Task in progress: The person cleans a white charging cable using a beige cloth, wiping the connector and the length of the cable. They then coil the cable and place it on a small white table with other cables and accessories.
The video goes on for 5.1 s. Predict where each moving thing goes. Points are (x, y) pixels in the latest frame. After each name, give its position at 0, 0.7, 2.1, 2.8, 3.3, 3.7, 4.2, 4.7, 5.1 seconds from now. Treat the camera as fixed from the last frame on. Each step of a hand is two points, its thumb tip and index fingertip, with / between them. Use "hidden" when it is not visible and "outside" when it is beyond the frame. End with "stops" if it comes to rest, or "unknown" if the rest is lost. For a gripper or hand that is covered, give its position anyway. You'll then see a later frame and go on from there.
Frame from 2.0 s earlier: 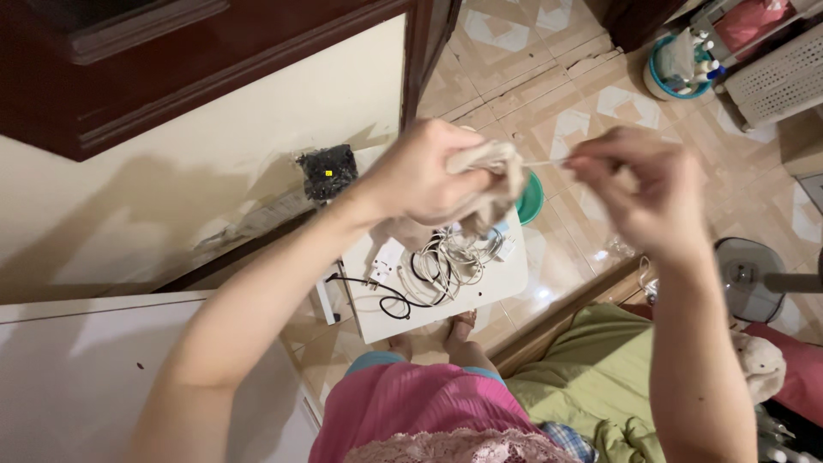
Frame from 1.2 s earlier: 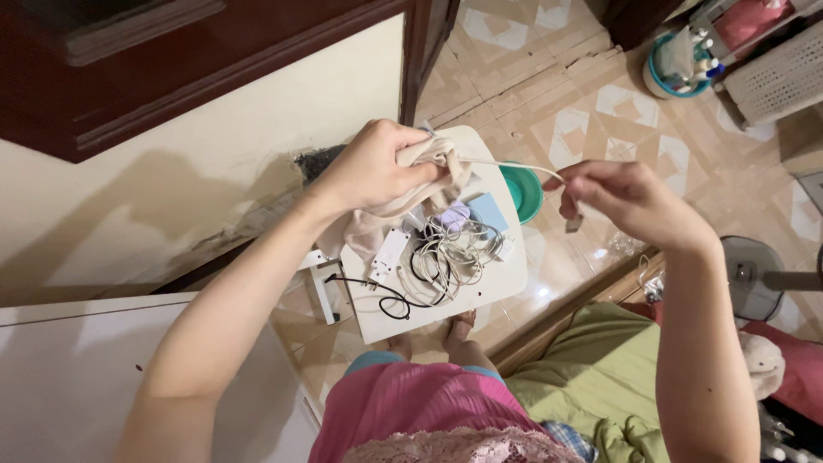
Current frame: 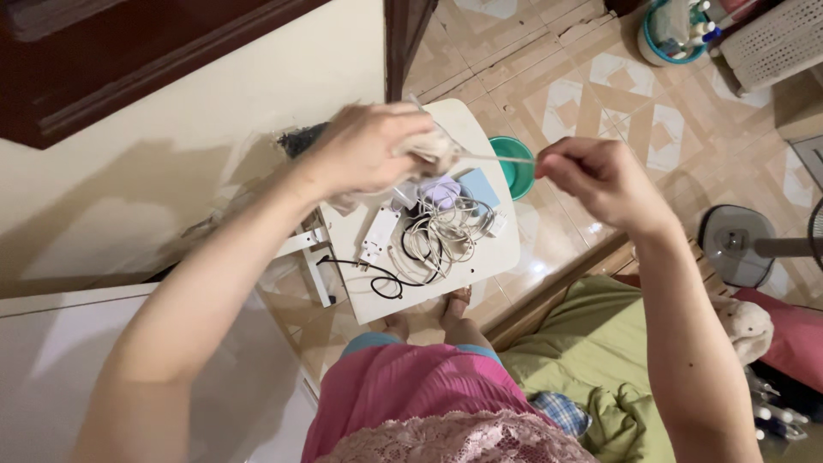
beige cloth: (428, 154) (492, 165) (483, 155) (404, 173) (416, 172) (451, 148) (371, 157) (386, 167) (449, 149)
white charging cable: (508, 158) (533, 158) (526, 144) (518, 152) (489, 132) (486, 142) (531, 133) (514, 128) (488, 153)
left hand: (426, 161)/(420, 144) (515, 190)/(514, 152) (502, 181)/(498, 137) (412, 158)/(415, 149) (429, 161)/(432, 149) (450, 155)/(456, 147) (378, 148)/(391, 141) (407, 149)/(411, 138) (461, 176)/(471, 132)
right hand: (550, 167)/(542, 172) (528, 174)/(524, 174) (525, 156)/(520, 160) (579, 154)/(572, 156) (501, 146)/(491, 153) (492, 149)/(487, 144) (618, 131)/(607, 136) (542, 151)/(526, 158) (500, 159)/(496, 161)

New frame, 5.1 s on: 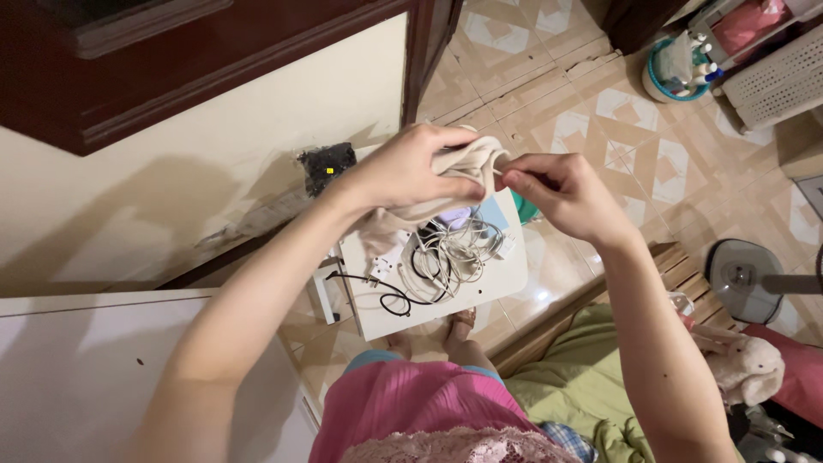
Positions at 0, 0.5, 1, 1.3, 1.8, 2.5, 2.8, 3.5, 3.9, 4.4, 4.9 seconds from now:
beige cloth: (463, 167) (410, 180) (398, 184) (464, 165) (383, 164) (463, 173) (460, 157) (415, 87) (448, 59) (504, 88) (462, 103)
white charging cable: (499, 172) (537, 157) (529, 150) (498, 174) (533, 147) (493, 184) (494, 158) (534, 87) (598, 32) (599, 18) (582, 44)
left hand: (474, 193)/(484, 152) (424, 163)/(436, 155) (432, 167)/(429, 146) (484, 196)/(484, 149) (401, 160)/(404, 155) (474, 186)/(476, 162) (466, 168)/(468, 151) (444, 73)/(442, 59) (495, 39)/outside (527, 57)/(525, 42) (485, 66)/(483, 55)
right hand: (511, 178)/(506, 181) (597, 161)/(587, 163) (571, 163)/(558, 165) (506, 177)/(502, 170) (603, 151)/(595, 149) (494, 179)/(492, 182) (510, 161)/(504, 160) (612, 118)/(589, 105) (634, 42)/(612, 51) (641, 14)/(626, 16) (648, 60)/(621, 45)

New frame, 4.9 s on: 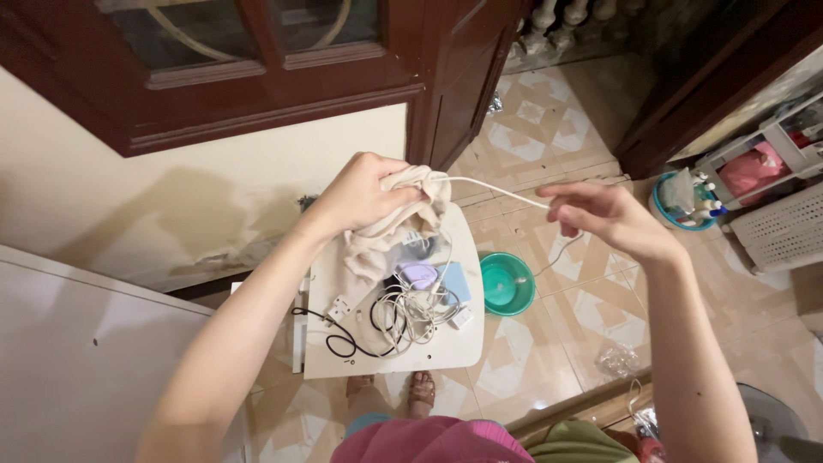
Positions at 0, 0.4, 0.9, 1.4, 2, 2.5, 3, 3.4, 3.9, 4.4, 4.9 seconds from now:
beige cloth: (399, 219) (425, 222) (390, 213) (378, 227) (432, 218) (380, 232) (388, 222) (394, 233) (437, 233) (398, 240) (405, 224)
white charging cable: (504, 192) (481, 180) (512, 172) (504, 177) (483, 180) (494, 186) (478, 192) (470, 205) (479, 218) (486, 206) (483, 214)
left hand: (419, 194)/(423, 185) (460, 205)/(458, 186) (406, 194)/(414, 186) (407, 207)/(407, 191) (452, 200)/(455, 194) (396, 207)/(399, 201) (411, 212)/(421, 187) (424, 222)/(435, 175) (449, 220)/(448, 205) (411, 219)/(415, 210) (423, 203)/(419, 194)
right hand: (561, 214)/(544, 197) (492, 184)/(486, 179) (579, 164)/(573, 160) (552, 185)/(550, 177) (505, 181)/(501, 173) (554, 196)/(546, 193) (509, 196)/(503, 193) (493, 205)/(487, 197) (479, 215)/(479, 211) (529, 207)/(526, 200) (500, 228)/(478, 211)

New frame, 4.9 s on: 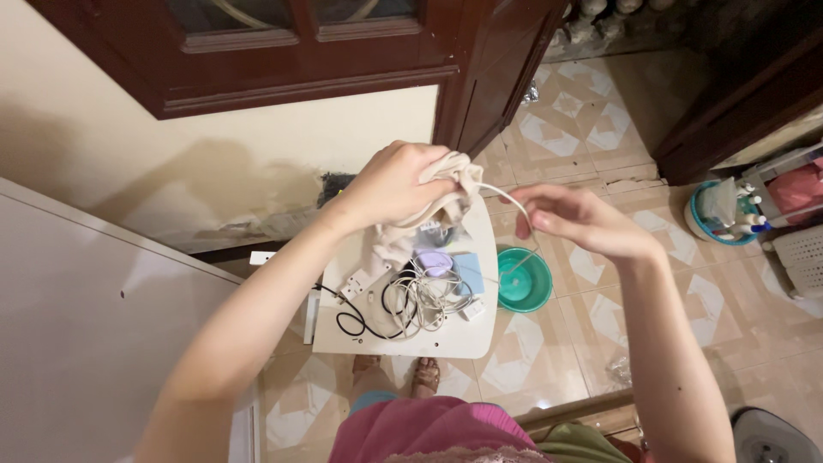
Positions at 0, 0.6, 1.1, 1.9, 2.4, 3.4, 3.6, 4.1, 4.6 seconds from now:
beige cloth: (435, 206) (458, 205) (415, 220) (416, 225) (460, 207) (382, 197) (362, 209) (468, 227) (397, 224)
white charging cable: (514, 203) (525, 235) (508, 197) (507, 191) (525, 249) (501, 203) (525, 182) (540, 266) (554, 190)
left hand: (455, 186)/(451, 177) (472, 205)/(466, 181) (446, 213)/(441, 195) (448, 196)/(451, 189) (481, 203)/(478, 182) (406, 167)/(410, 146) (387, 183)/(393, 163) (500, 216)/(500, 194) (419, 208)/(424, 201)
right hand: (530, 218)/(508, 200) (506, 190)/(499, 191) (539, 195)/(534, 196) (533, 201)/(525, 200) (508, 196)/(505, 195) (536, 252)/(523, 238) (568, 219)/(557, 221) (523, 213)/(515, 212) (620, 194)/(611, 194)

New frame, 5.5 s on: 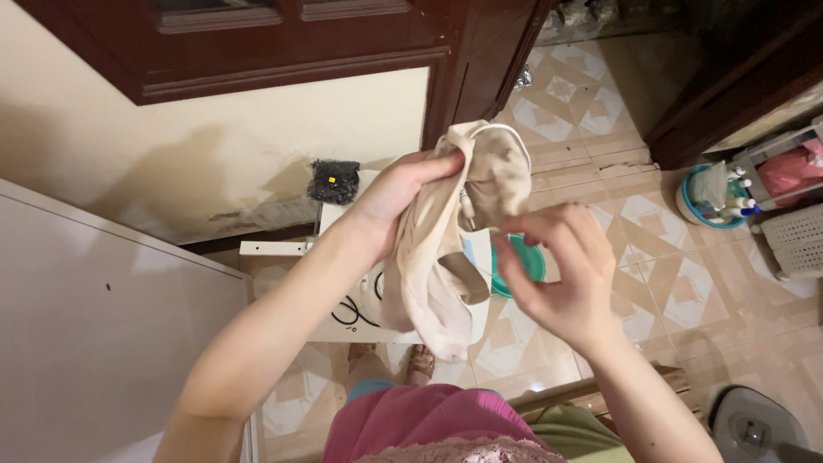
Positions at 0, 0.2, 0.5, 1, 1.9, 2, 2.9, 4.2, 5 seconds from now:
beige cloth: (450, 231) (452, 233) (468, 221) (481, 203) (454, 215) (452, 216) (447, 261) (471, 223) (459, 220)
white charging cable: (514, 135) (487, 194) (500, 202) (501, 205) (498, 214) (490, 224) (559, 253) (514, 197) (503, 215)
left hand: (457, 156)/(480, 159) (463, 159)/(487, 161) (483, 202)/(489, 157) (483, 194)/(488, 181) (472, 214)/(482, 183) (470, 218)/(485, 195) (448, 214)/(468, 219) (503, 216)/(512, 230) (506, 241)/(506, 226)
right hand: (503, 236)/(510, 221) (491, 226)/(498, 214) (499, 218)/(506, 209) (497, 225)/(503, 215) (492, 226)/(500, 218) (488, 236)/(493, 226) (573, 200)/(567, 195) (532, 222)/(532, 210) (526, 235)/(516, 231)

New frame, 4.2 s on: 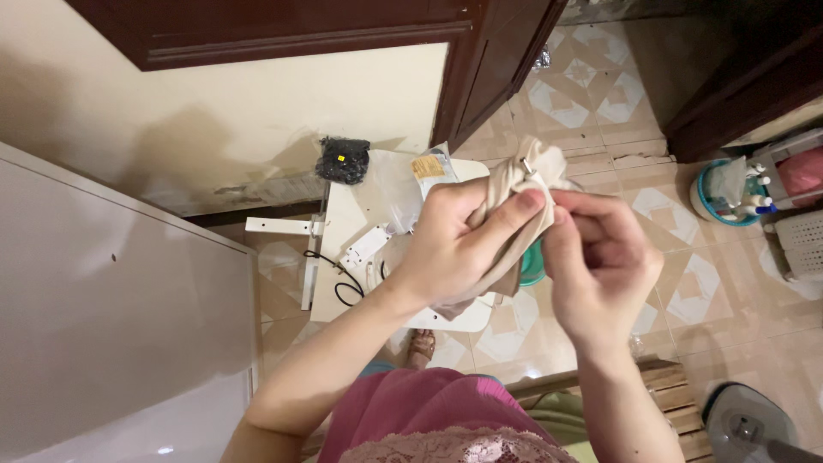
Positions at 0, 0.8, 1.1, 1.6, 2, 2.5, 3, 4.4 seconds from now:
beige cloth: (514, 212) (509, 209) (512, 209) (496, 209) (458, 237) (318, 206) (269, 224) (300, 188)
white charging cable: (540, 184) (529, 203) (516, 174) (509, 194) (533, 195) (490, 170) (431, 184) (506, 222)
left hand: (529, 204)/(536, 219) (534, 231)/(532, 215) (522, 197)/(525, 203) (514, 212)/(508, 199) (473, 203)/(481, 211) (311, 179)/(323, 147) (274, 230)/(262, 209) (432, 171)/(433, 168)
right hand: (557, 211)/(557, 199) (550, 224)/(540, 220) (521, 238)/(516, 238) (534, 234)/(519, 246) (551, 217)/(531, 225) (503, 190)/(490, 190) (430, 172)/(425, 172) (523, 205)/(514, 206)

